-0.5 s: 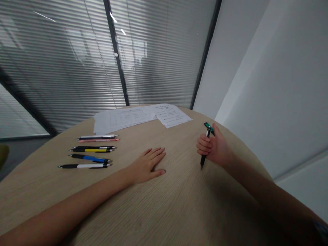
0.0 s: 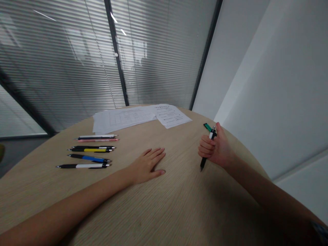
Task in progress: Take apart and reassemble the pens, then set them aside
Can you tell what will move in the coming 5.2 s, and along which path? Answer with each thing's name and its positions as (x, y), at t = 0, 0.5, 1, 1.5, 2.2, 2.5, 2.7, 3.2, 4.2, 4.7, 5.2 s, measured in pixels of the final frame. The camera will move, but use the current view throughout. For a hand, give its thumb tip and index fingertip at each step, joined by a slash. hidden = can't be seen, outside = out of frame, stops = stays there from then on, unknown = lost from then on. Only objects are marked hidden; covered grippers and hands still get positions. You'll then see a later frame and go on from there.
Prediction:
white pen with black grip: (208, 148) (207, 151) (207, 150) (206, 138) (204, 129) (203, 128) (203, 128) (205, 130) stops
right hand: (215, 124)/(217, 145) (210, 128)/(215, 146) (210, 126)/(214, 144) (204, 138)/(202, 130) (208, 131)/(205, 131) (206, 130)/(204, 129) (206, 129)/(204, 129) (210, 129)/(211, 132) (202, 136)/(201, 135) (172, 178)/(166, 160) (171, 180)/(164, 165)

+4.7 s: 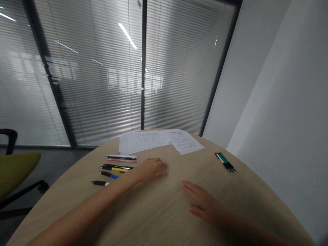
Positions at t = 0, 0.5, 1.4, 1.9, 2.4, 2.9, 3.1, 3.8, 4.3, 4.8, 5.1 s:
white pen with black grip: (105, 184) (111, 185) (130, 188) (168, 171) (156, 171) (157, 169) (157, 168) (157, 165) (174, 174) (182, 174) (186, 178)
left hand: (161, 174)/(164, 167) (123, 188)/(129, 190) (136, 186)/(137, 188) (170, 158)/(173, 157) (159, 149)/(152, 160) (161, 149)/(154, 159) (160, 144)/(154, 158) (157, 145)/(150, 157) (169, 154)/(172, 162) (178, 176)/(180, 172) (177, 179)/(177, 178)
right hand: (190, 210)/(184, 188) (189, 213)/(182, 193) (189, 211)/(182, 193) (189, 210)/(182, 193) (189, 210)/(182, 193) (189, 209)/(183, 192) (189, 209)/(182, 193) (190, 209)/(183, 192) (191, 201)/(182, 190) (202, 177)/(202, 180) (204, 175)/(207, 182)

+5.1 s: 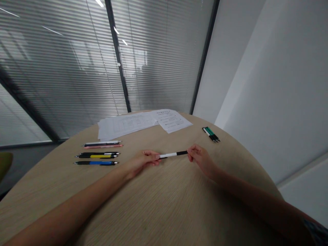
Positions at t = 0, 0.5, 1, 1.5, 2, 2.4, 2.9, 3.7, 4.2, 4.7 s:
right hand: (187, 150)/(190, 156) (187, 152)/(187, 148) (187, 151)/(190, 160) (187, 152)/(186, 153) (187, 153)/(187, 160) (186, 154)/(186, 155) (184, 155)/(185, 154) (185, 153)/(186, 161) stops

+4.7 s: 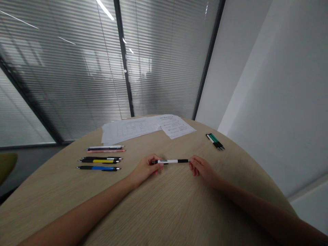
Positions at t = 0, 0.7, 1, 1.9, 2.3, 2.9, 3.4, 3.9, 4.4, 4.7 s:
white pen with black grip: (172, 161) (171, 162) (171, 161) (168, 157) (167, 157) stops
small silver pen tip cone: hidden hidden hidden (196, 154) (197, 153) (198, 152) (197, 153) (195, 155) (191, 163) (193, 164)
left hand: (164, 165)/(162, 164) (164, 165)/(162, 164) (163, 164)/(162, 163) (162, 161)/(160, 161) stops
right hand: (189, 159)/(191, 168) (189, 160)/(190, 168) (190, 160)/(190, 166) (196, 154)/(195, 156) (197, 153)/(197, 156) (199, 152)/(198, 158) (198, 153)/(197, 158) (196, 155)/(195, 159) (191, 165)/(192, 165) (194, 166)/(194, 166)

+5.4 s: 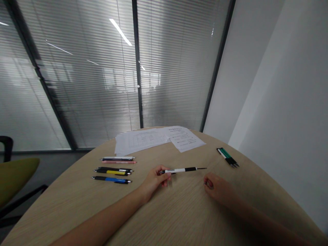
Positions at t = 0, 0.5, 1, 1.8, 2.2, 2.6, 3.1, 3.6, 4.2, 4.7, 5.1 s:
white pen with black grip: (179, 171) (179, 171) (179, 172) (179, 173) (180, 174) (180, 174) (180, 174) (179, 172) (176, 170) (173, 166) (171, 164)
left hand: (172, 174)/(170, 174) (172, 174)/(170, 174) (173, 175)/(170, 175) (173, 175)/(170, 176) (174, 176)/(171, 177) (174, 177)/(171, 177) (174, 177)/(171, 177) (172, 174)/(170, 174) (169, 170)/(168, 172) (165, 167)/(165, 168) (162, 165)/(163, 166)
right hand: (208, 186)/(206, 186) (207, 179)/(205, 175) (208, 175)/(206, 174) (209, 175)/(205, 173) (208, 176)/(204, 177) (209, 175)/(204, 177) (208, 176)/(204, 177) (211, 174)/(207, 174) (209, 174)/(209, 174) (211, 171)/(210, 170) (212, 169)/(213, 170)

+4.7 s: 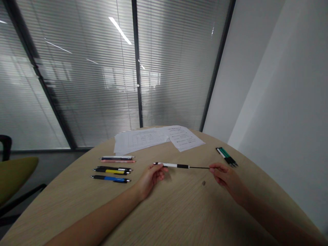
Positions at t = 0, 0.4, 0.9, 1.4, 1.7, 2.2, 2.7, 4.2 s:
white pen with black grip: (172, 165) (170, 164) (169, 163) (167, 162) (166, 162) (165, 161) (172, 168) (175, 170)
thin black ink refill: (200, 167) (200, 166) (199, 166) (199, 165) (198, 165) (200, 164) (194, 169) (199, 185)
left hand: (164, 166)/(164, 168) (161, 164)/(162, 166) (160, 164)/(162, 165) (158, 163)/(160, 164) (158, 163)/(160, 165) (158, 163)/(159, 165) (163, 166)/(164, 166) (164, 167)/(167, 169)
right hand: (210, 170)/(209, 170) (211, 168)/(212, 170) (211, 168)/(211, 169) (213, 166)/(212, 170) (212, 166)/(212, 170) (214, 166)/(213, 167) (207, 172)/(206, 175) (200, 187)/(199, 190)

